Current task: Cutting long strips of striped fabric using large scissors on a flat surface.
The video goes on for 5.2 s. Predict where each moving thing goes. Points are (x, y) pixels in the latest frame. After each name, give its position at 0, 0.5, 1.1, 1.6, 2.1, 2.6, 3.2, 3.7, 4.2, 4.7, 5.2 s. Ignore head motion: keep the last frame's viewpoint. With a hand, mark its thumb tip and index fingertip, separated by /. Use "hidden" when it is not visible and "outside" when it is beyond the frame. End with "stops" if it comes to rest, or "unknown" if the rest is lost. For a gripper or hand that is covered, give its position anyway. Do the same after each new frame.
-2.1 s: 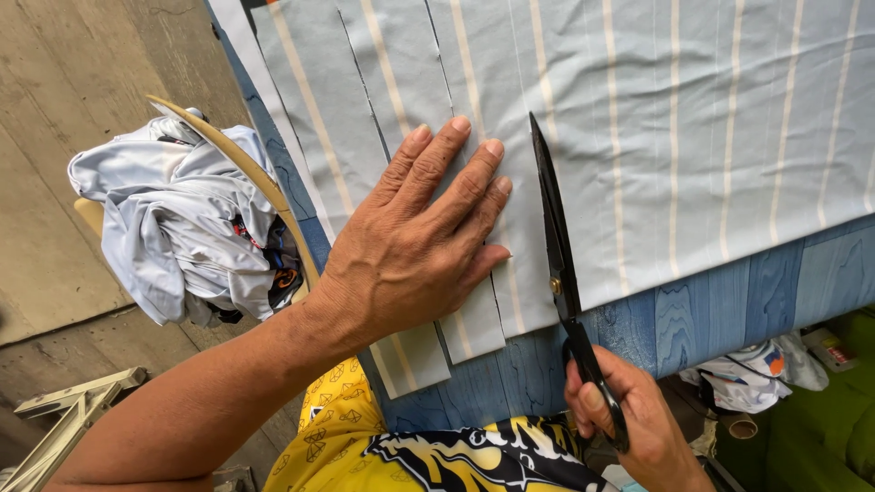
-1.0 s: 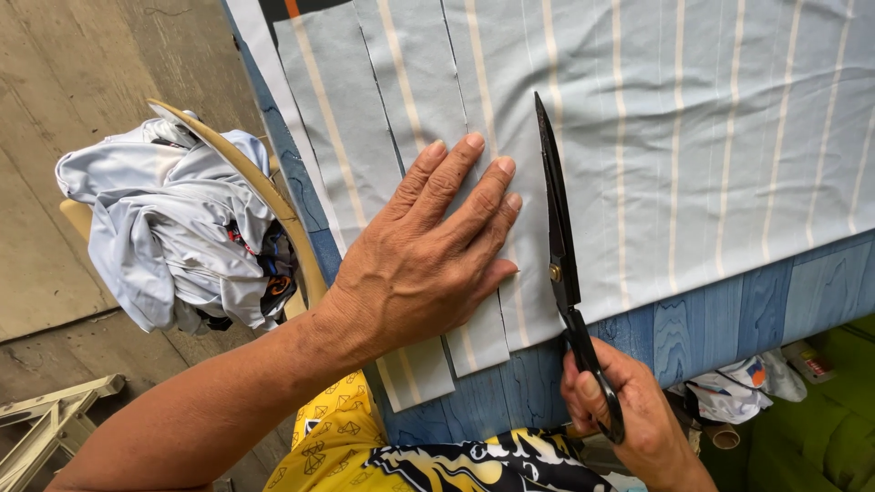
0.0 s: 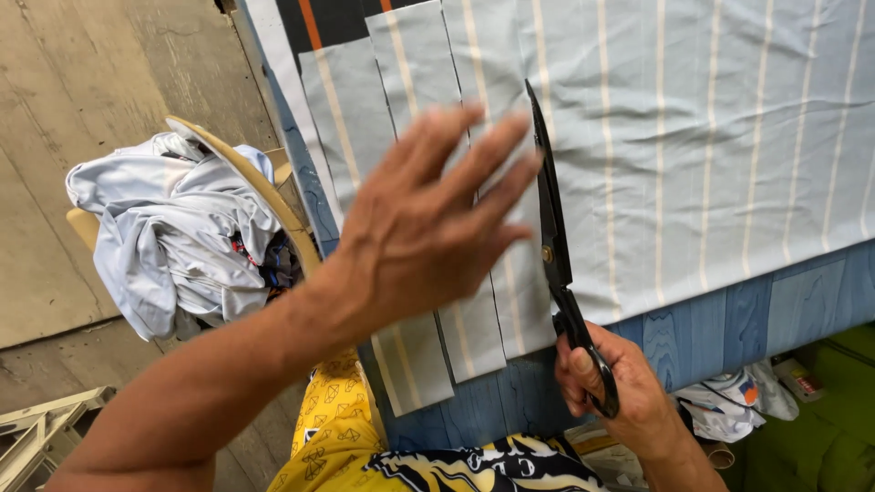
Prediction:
large black scissors: (552, 254) (555, 230) (551, 224) (547, 193) (545, 186) (544, 150) (542, 144) (540, 133) (561, 120) (707, 142) outside
left hand: (532, 238)/(531, 152) (510, 207)/(504, 107) (510, 208)/(503, 112) (511, 208)/(502, 111) (511, 208)/(502, 110) (511, 208)/(503, 109) (511, 209)/(503, 108) (509, 209)/(500, 110) (516, 201)/(507, 110) (505, 212)/(500, 128) (512, 204)/(514, 128)
right hand: (575, 354)/(568, 375) (582, 332)/(559, 346) (574, 327)/(566, 351) (581, 294)/(555, 318) (575, 289)/(562, 313) (577, 250)/(555, 281) (574, 248)/(563, 281) (572, 234)/(563, 269) (595, 188)/(571, 243) (670, 246)/(639, 264) (842, 319)/(806, 321)

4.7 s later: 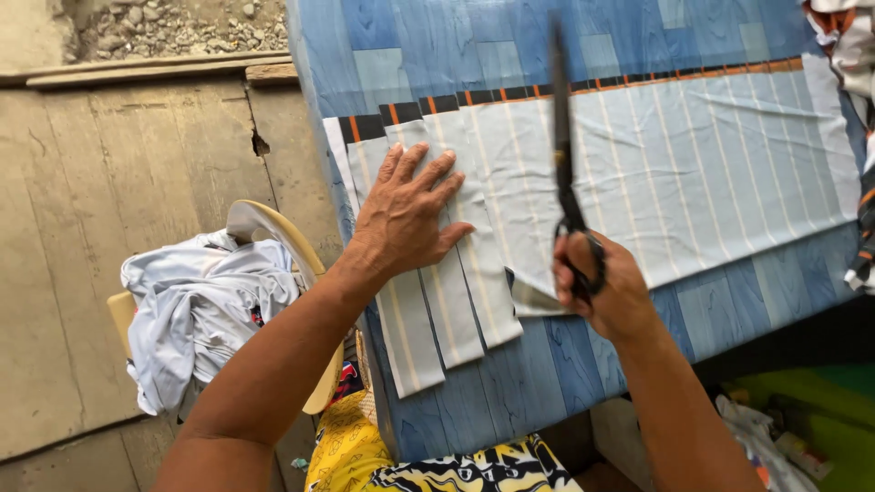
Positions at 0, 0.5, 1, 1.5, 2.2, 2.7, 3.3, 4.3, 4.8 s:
large black scissors: (563, 164) (766, 311) (776, 303) (777, 316) (777, 316) (777, 316) (784, 284) (814, 291) (812, 286)
large pale blue striped fabric sheet: (663, 180) (663, 180) (663, 180) (663, 180) (663, 180) (663, 180) (663, 180) (663, 180) (633, 180)
striped fabric strip: (447, 290) (447, 290) (447, 290) (447, 290) (436, 258) hidden hidden hidden hidden
striped fabric strip: (477, 225) (477, 225) (474, 216) (480, 216) (450, 250) (517, 301) stops
left hand: (470, 227)/(461, 176) (473, 221)/(469, 175) (461, 126)/(462, 105) (455, 116)/(464, 110) (441, 147)/(433, 143) (420, 153)/(425, 132) (594, 216)/(586, 155) (471, 153)/(471, 118) (440, 117)/(443, 120)
right hand: (571, 235)/(560, 256) (737, 316)/(717, 325) (706, 322)/(748, 316) (515, 328)/(518, 326) (484, 358)/(489, 353) (484, 385)/(486, 367) (727, 280)/(775, 261) (818, 284)/(837, 272) (799, 291)/(817, 282)

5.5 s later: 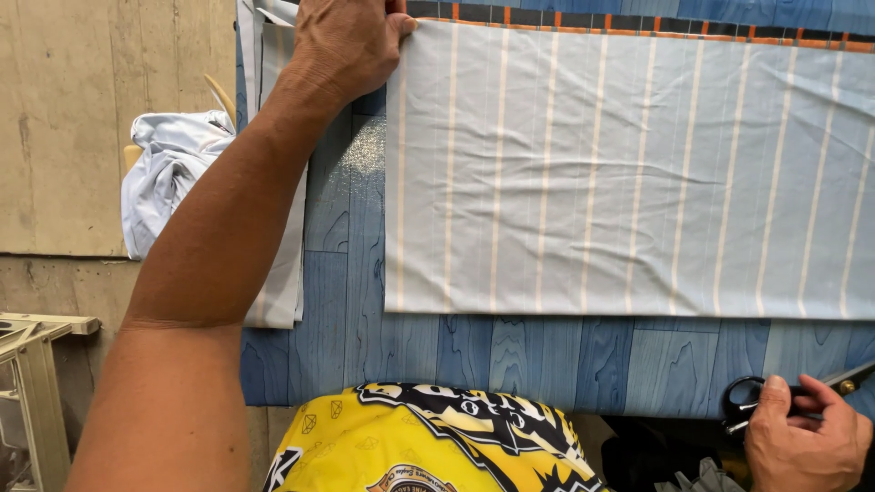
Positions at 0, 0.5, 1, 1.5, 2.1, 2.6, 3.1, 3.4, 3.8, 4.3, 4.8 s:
large black scissors: (837, 388) (838, 388) (835, 393) (619, 428) (474, 457) (450, 433) (446, 417) (445, 413) (451, 418) (444, 399) (442, 396)
large pale blue striped fabric sheet: (643, 175) (646, 172) (572, 250) stops
left hand: (412, 19)/(402, 31) (395, 19)/(396, 18) (413, 113)/(417, 58) (399, 281)/(398, 232) (407, 310)/(425, 244) (412, 320)/(419, 237) (413, 316)/(415, 230) (413, 315)/(412, 229) (409, 317)/(408, 226) stops
right hand: (779, 382)/(804, 380) (764, 392)/(795, 407) (771, 425)/(776, 434) outside outside outside outside outside/(432, 491) outside (428, 485)/(423, 489) (427, 474)/(424, 481)

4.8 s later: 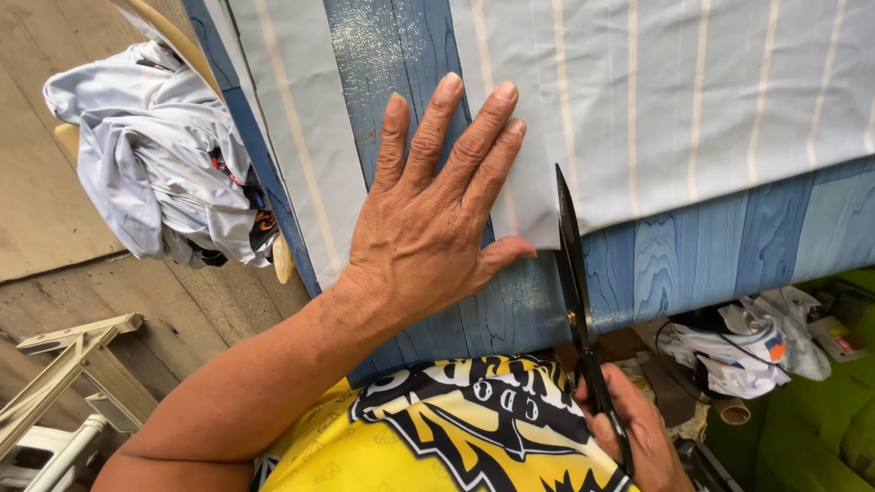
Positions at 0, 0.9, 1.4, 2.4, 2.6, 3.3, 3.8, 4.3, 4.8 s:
large black scissors: (577, 318) (570, 304) (569, 275) (565, 238) (566, 236) (561, 193) (562, 146) (561, 129) (559, 78)
left hand: (536, 250)/(519, 121) (538, 248)/(519, 120) (531, 254)/(517, 121) (522, 256)/(517, 124) stops
right hand: (596, 406)/(578, 404) (585, 394)/(573, 405) (584, 372)/(565, 374) (581, 334)/(561, 348) (570, 333)/(559, 351) (570, 296)/(552, 314) (583, 258)/(558, 278) (578, 241)/(562, 267) (585, 195)/(554, 226)

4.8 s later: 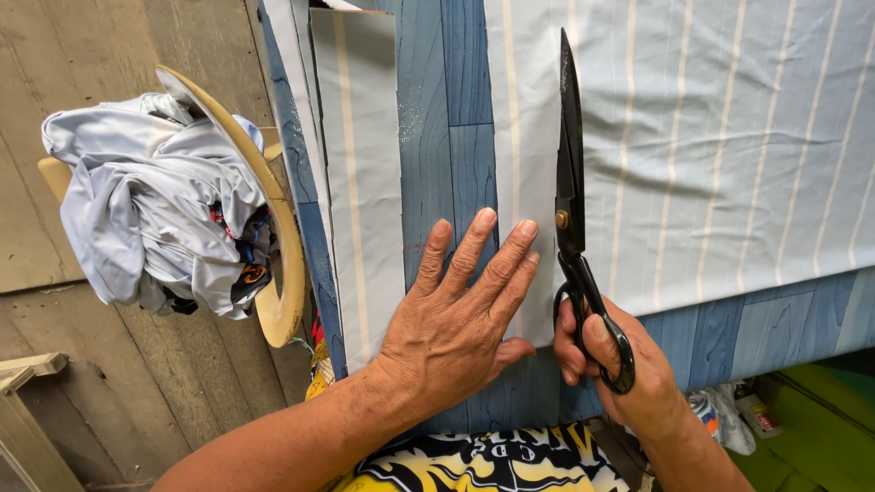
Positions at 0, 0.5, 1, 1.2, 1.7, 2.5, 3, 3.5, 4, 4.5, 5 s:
large black scissors: (569, 220) (574, 190) (568, 173) (571, 160) (577, 123) (569, 131) (670, 361) (626, 464) (599, 424) (590, 409) (588, 408)
striped fabric strip: (526, 157) (526, 157) (526, 157) (526, 157) (526, 157) (519, 162) (492, 181) (477, 190) stops
left hand: (522, 351)/(536, 256) (524, 353)/(536, 257) (524, 352)/(536, 257) (522, 352)/(536, 257) (526, 353)/(537, 256) (554, 346)/(550, 271) (560, 342)/(565, 287) (589, 314)/(595, 238) (604, 347)/(593, 236) stops
right hand: (589, 317)/(557, 332) (601, 289)/(567, 311) (588, 272)/(564, 294) (595, 255)/(565, 281) (608, 220)/(572, 253) (580, 228)/(579, 251) (653, 470)/(643, 451) outside outside outside outside

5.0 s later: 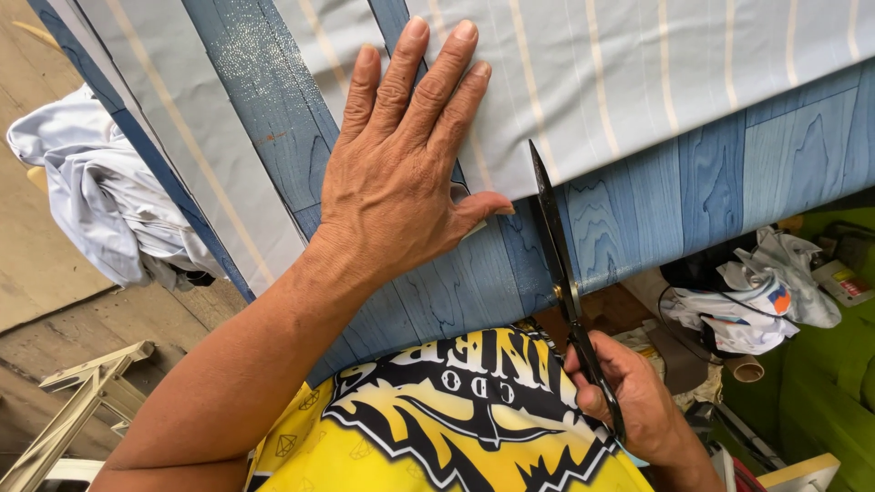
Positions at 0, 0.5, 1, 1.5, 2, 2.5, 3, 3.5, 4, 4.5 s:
large black scissors: (565, 291) (566, 291) (565, 290) (558, 261) (557, 257) (557, 254) (556, 228) (554, 220) (550, 207) (543, 183)
left hand: (529, 205)/(483, 64) (529, 207)/(483, 61) (522, 214)/(480, 58) (522, 210)/(480, 56) (514, 213)/(478, 56) (518, 210)/(478, 54) (509, 212)/(481, 53) (504, 212)/(480, 53) stops
right hand: (584, 394)/(570, 382) (577, 386)/(574, 382) (576, 374)/(575, 381) (574, 349)/(561, 358) (556, 343)/(557, 348) (549, 338)/(566, 353) (560, 313)/(562, 333) (552, 308)/(562, 325) (552, 295)/(557, 316) (543, 273)/(545, 297)

